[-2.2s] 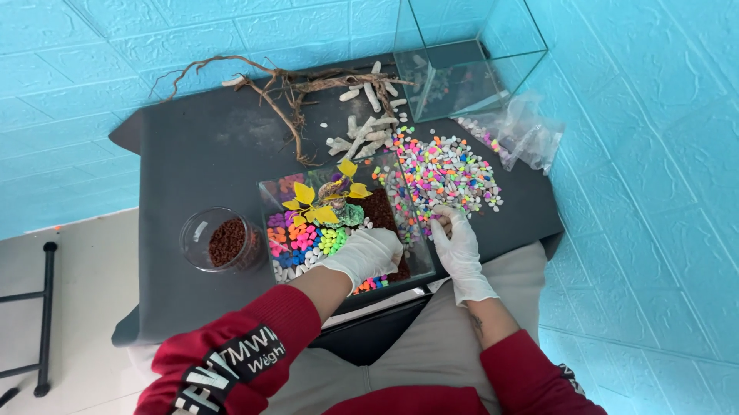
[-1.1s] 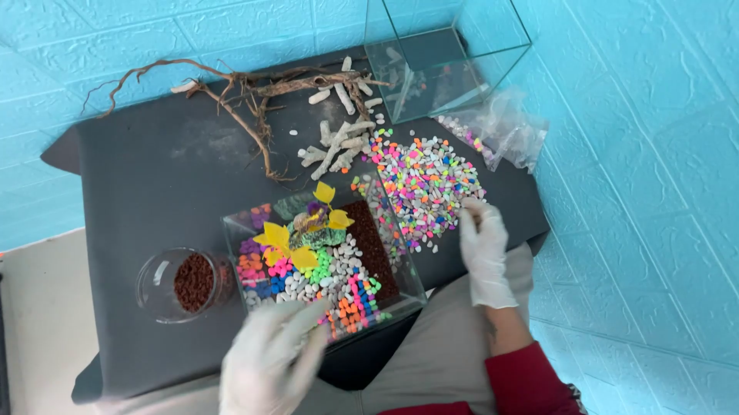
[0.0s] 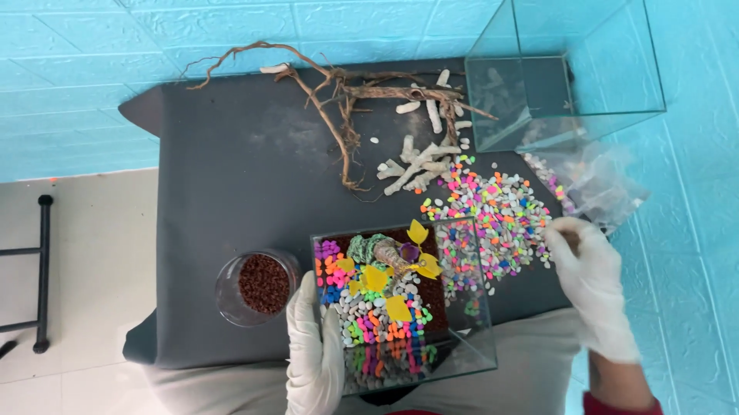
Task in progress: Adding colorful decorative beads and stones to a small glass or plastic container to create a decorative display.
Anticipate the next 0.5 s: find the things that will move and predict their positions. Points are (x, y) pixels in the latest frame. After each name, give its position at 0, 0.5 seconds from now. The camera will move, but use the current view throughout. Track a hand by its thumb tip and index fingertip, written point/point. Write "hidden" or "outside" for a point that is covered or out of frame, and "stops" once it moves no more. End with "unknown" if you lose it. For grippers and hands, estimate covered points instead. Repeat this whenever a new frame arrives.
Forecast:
right hand: (548, 234)/(547, 231) (422, 291)/(424, 299)

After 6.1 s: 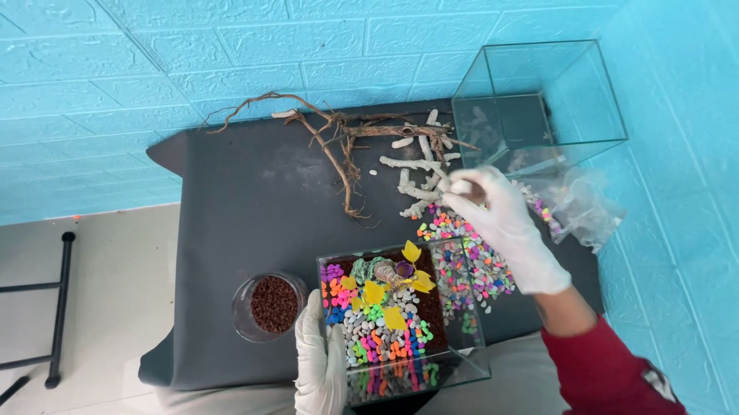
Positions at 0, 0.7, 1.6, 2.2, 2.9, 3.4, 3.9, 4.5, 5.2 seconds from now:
small white branched coral piece: (460, 187) (459, 345) (429, 259) (427, 256) (427, 264) stops
right hand: (444, 201)/(448, 180) (444, 356)/(457, 347) (491, 309)/(496, 288) (491, 309)/(495, 288) (484, 314)/(492, 290) (479, 312)/(492, 289) (484, 298)/(485, 289) (517, 300)/(512, 290) (488, 297)/(497, 283)

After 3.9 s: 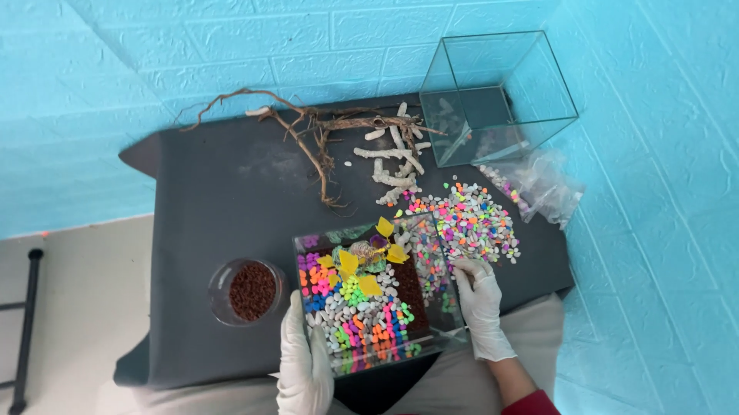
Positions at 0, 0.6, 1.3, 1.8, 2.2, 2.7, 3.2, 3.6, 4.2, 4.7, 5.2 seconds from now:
left hand: (302, 306)/(301, 292) (321, 337)/(296, 303) (319, 335)/(296, 301) (319, 334)/(295, 301) (320, 337)/(298, 303) (382, 368)/(386, 351) (422, 326)/(424, 326) (404, 300)/(390, 301) (387, 290)/(381, 276) (406, 287)/(391, 266) (436, 288)/(425, 284)
right hand: (458, 271)/(458, 262) (486, 266)/(481, 257) (461, 270)/(469, 255) (456, 262)/(459, 253) (456, 263)/(462, 262) (460, 322)/(463, 325) (443, 335)/(458, 317) (454, 281)/(472, 258) (453, 274)/(469, 253) (448, 271)/(455, 257) (441, 266)/(443, 260)

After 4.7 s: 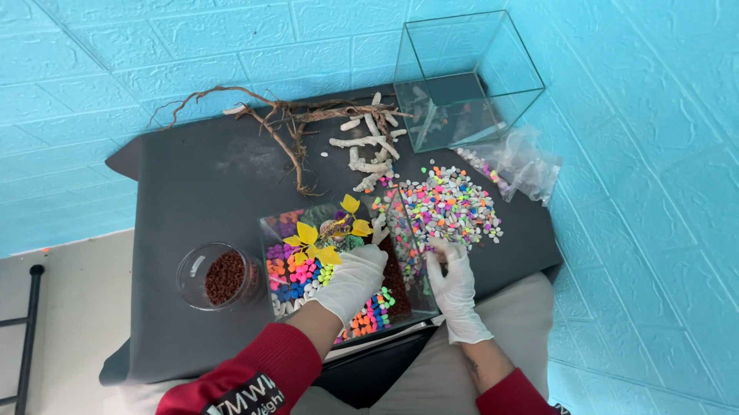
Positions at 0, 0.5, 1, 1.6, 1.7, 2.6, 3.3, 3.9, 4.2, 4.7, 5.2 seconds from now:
left hand: (394, 279)/(380, 260) (413, 269)/(403, 267) (420, 255)/(420, 260) (408, 261)/(402, 260) (401, 267)/(393, 264) (377, 263)/(372, 248) (352, 267)/(349, 253) (407, 262)/(403, 246) (425, 258)/(419, 242) (427, 255)/(424, 245) (392, 270)/(388, 268)
right hand: (427, 254)/(433, 238) (423, 251)/(424, 245) (427, 262)/(429, 251) (425, 257)/(430, 243) (436, 251)/(437, 240) (427, 248)/(429, 236) (431, 250)/(427, 243) (418, 264)/(424, 260) (425, 256)/(429, 255) (437, 249)/(435, 245) (426, 249)/(429, 238)

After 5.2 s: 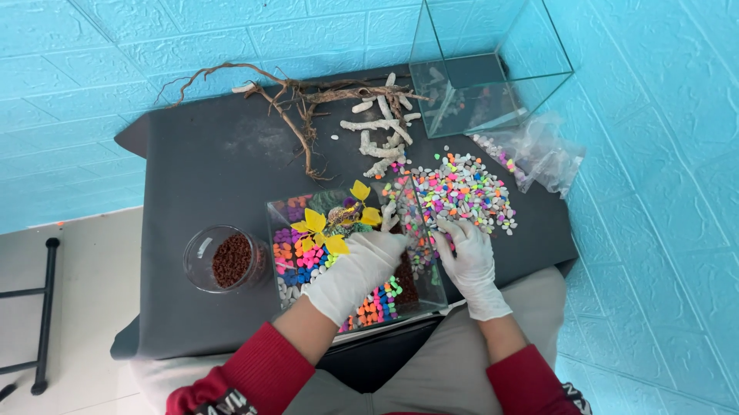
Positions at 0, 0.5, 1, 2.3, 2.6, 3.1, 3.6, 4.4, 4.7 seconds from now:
left hand: (400, 254)/(396, 252) (392, 256)/(383, 246) (412, 247)/(393, 239) (417, 245)/(404, 247) (429, 239)/(426, 229) (432, 241)/(438, 236) (398, 257)/(392, 261) (401, 251)/(384, 256) (401, 247)/(386, 255)
right hand: (436, 234)/(439, 223) (433, 233)/(433, 222) (433, 234)/(433, 222) (445, 225)/(445, 222) (446, 234)/(445, 235) (448, 245)/(444, 238) (449, 228)/(446, 218) stops

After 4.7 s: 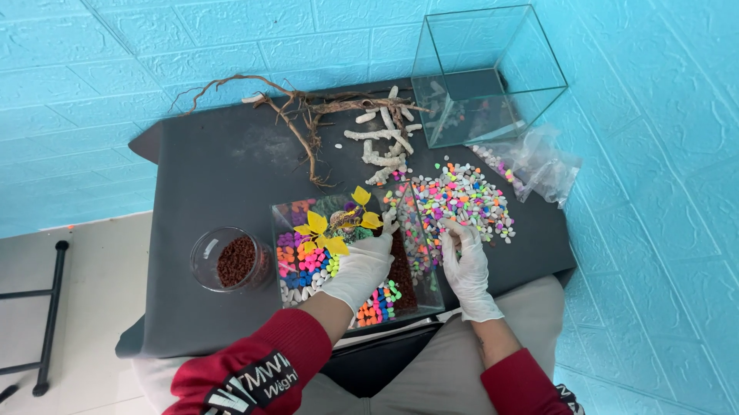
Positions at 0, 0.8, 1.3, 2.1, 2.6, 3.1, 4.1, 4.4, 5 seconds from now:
left hand: (404, 253)/(389, 261) (415, 248)/(398, 247) (428, 229)/(420, 217) (435, 250)/(438, 239) (422, 251)/(429, 249) (408, 268)/(394, 267) (383, 238)/(378, 242) (384, 227)/(378, 233) (402, 218)/(379, 203)
right hand: (447, 234)/(446, 221) (436, 235)/(433, 229) (435, 240)/(443, 229) (452, 251)/(453, 245) (443, 246)/(442, 231) (434, 235)/(435, 220) (436, 237)/(436, 222) (435, 238)/(437, 222) (443, 233)/(445, 223)

